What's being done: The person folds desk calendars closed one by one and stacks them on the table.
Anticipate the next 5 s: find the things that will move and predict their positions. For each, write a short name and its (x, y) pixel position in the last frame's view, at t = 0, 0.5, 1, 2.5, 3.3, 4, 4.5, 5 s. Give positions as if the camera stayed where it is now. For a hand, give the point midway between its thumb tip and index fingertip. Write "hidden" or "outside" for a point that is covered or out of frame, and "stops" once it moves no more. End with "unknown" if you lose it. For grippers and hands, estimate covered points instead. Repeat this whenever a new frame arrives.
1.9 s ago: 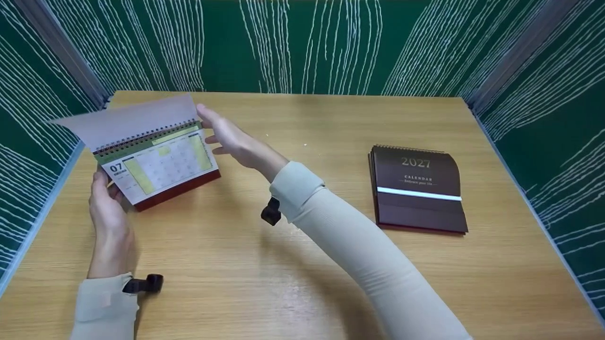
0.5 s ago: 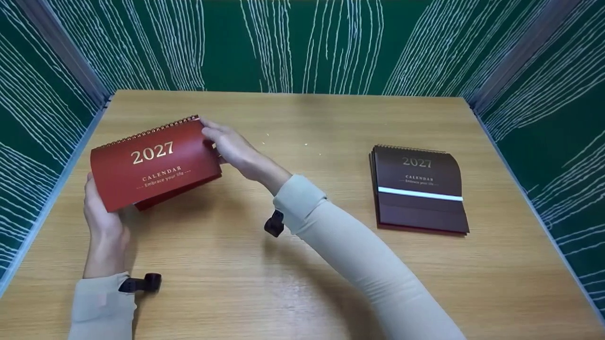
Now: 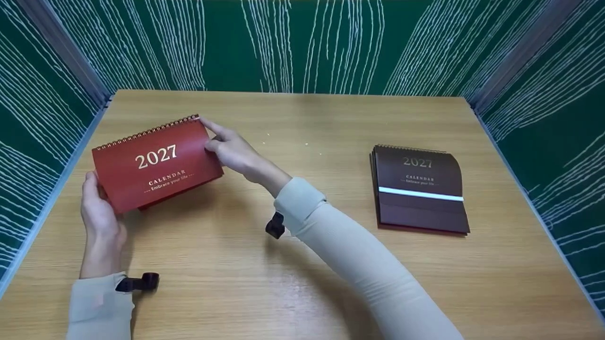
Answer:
red 2027 desk calendar: (159, 165) (160, 165) (162, 165) (161, 164) (166, 164) (222, 157) (277, 152) (312, 152)
right hand: (216, 127) (217, 130) (217, 130) (217, 127) (220, 128) (275, 125) (330, 127) (364, 131)

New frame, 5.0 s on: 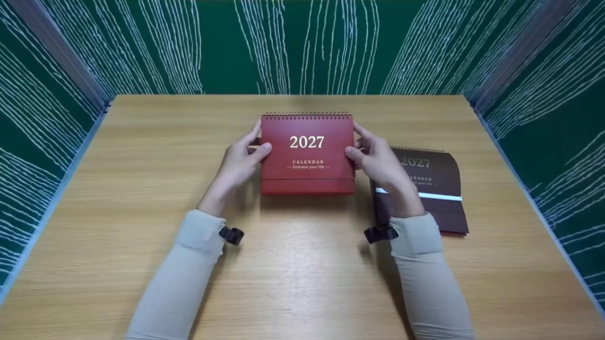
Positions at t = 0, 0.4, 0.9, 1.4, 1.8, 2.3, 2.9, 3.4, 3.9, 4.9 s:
red 2027 desk calendar: (307, 154) (309, 158) (307, 161) (307, 164) (307, 164) (307, 164) (307, 166) (306, 168) (306, 169) (303, 173)
left hand: (277, 129) (281, 131) (279, 134) (279, 136) (279, 138) (280, 140) (280, 143) (281, 145) (281, 148) (280, 153)
right hand: (360, 132) (362, 136) (359, 139) (359, 140) (357, 139) (357, 138) (356, 142) (356, 145) (353, 147) (349, 154)

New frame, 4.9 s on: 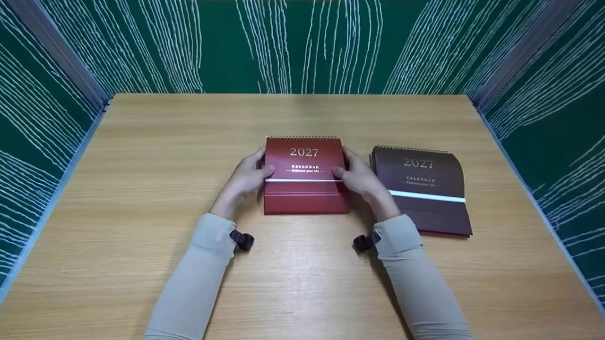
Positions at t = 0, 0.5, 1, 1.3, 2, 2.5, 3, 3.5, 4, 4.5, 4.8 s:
left hand: (281, 153) (281, 154) (281, 155) (281, 156) (280, 156) (282, 155) (280, 142) (282, 129) (294, 134) (300, 137) (303, 144)
right hand: (351, 154) (350, 155) (350, 156) (349, 156) (349, 156) (349, 154) (358, 143) (365, 124) (345, 125) (333, 133) (332, 141)

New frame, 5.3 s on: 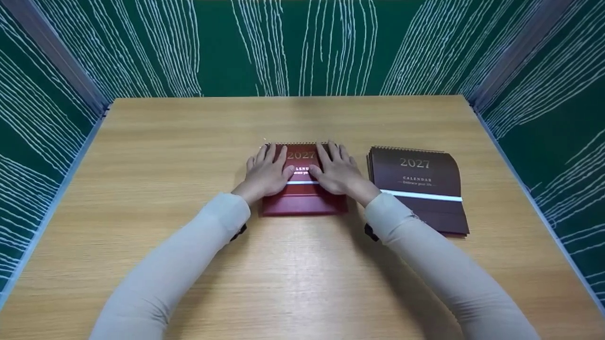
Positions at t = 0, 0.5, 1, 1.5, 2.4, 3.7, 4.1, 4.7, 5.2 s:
left hand: (302, 153) (303, 157) (305, 158) (305, 161) (305, 163) (306, 163) (306, 163) (305, 164) (301, 168)

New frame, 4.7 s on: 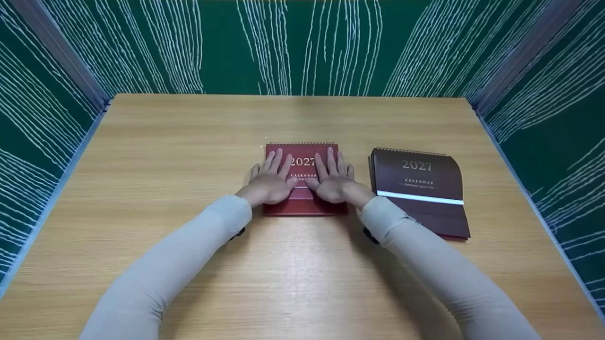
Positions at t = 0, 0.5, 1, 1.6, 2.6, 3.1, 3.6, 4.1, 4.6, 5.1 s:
red 2027 desk calendar: (302, 178) (304, 180) (304, 179) (304, 179) (304, 178) (304, 179) (305, 179) (303, 176) (306, 169) (306, 163)
left hand: (306, 164) (302, 168) (287, 155) (277, 159) (280, 164) (280, 162) (281, 161) (283, 165) (282, 159) (279, 150)
right hand: (324, 163) (334, 162) (356, 154) (363, 156) (361, 158) (355, 159) (352, 160) (351, 161) (353, 154) (353, 147)

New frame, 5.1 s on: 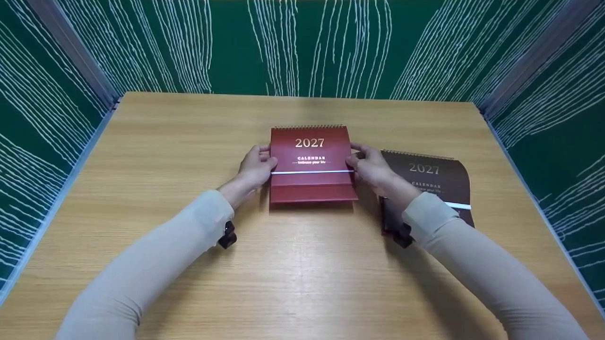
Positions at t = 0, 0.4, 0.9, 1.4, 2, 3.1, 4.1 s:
red 2027 desk calendar: (312, 164) (313, 161) (320, 159) (350, 159) (396, 168) (429, 186) (427, 193)
left hand: (286, 151) (286, 142) (292, 142) (320, 141) (364, 148) (397, 167) (397, 175)
right hand: (360, 149) (362, 141) (369, 138) (399, 136) (446, 149) (480, 172) (478, 179)

